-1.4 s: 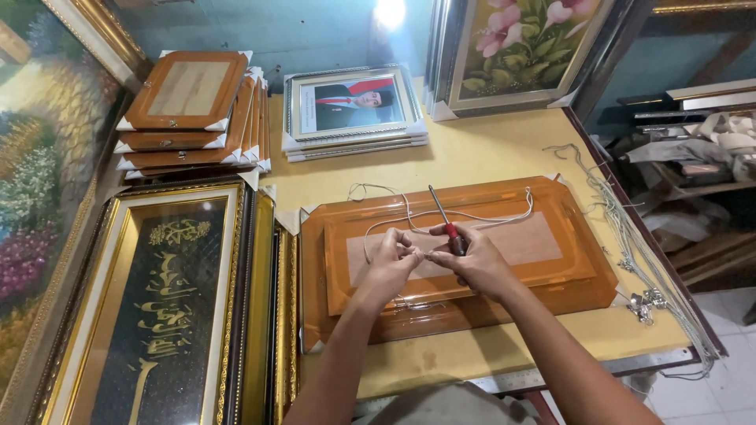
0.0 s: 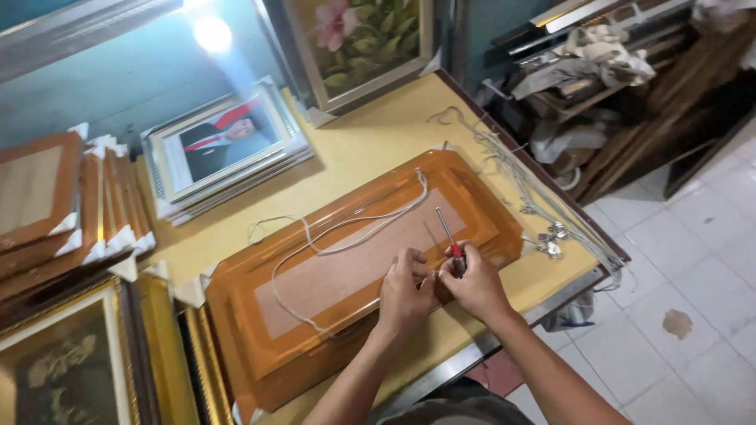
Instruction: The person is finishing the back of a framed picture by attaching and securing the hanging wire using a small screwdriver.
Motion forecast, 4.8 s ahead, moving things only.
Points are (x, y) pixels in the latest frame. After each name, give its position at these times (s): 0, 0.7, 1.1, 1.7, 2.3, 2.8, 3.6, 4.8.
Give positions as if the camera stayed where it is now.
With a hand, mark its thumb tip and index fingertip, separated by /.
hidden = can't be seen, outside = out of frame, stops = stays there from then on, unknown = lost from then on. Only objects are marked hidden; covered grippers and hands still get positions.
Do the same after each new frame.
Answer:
red and black screwdriver: (454, 247) (569, 219) (458, 227) (414, 219) (689, 271) (695, 318) (475, 192) (500, 169)
white hanging cord: (314, 246) (314, 246) (318, 250) (309, 280) (494, 199) (535, 186) hidden hidden
long orange-brown picture frame: (352, 262) (352, 262) (352, 262) (352, 262) (352, 262) (352, 262) (352, 262) (377, 249)
left hand: (432, 281)/(422, 263) (418, 218)/(410, 195) (406, 219)/(406, 219) (232, 340)/(237, 350) (396, 166)/(402, 166) (485, 104)/(494, 112) (332, 206)/(314, 184) (239, 301)/(228, 329)
right hand: (445, 271)/(450, 255) (550, 231)/(558, 225) (443, 234)/(441, 236) (389, 221)/(394, 222) (673, 256)/(664, 258) (672, 301)/(667, 303) (463, 203)/(465, 199) (487, 180)/(501, 186)

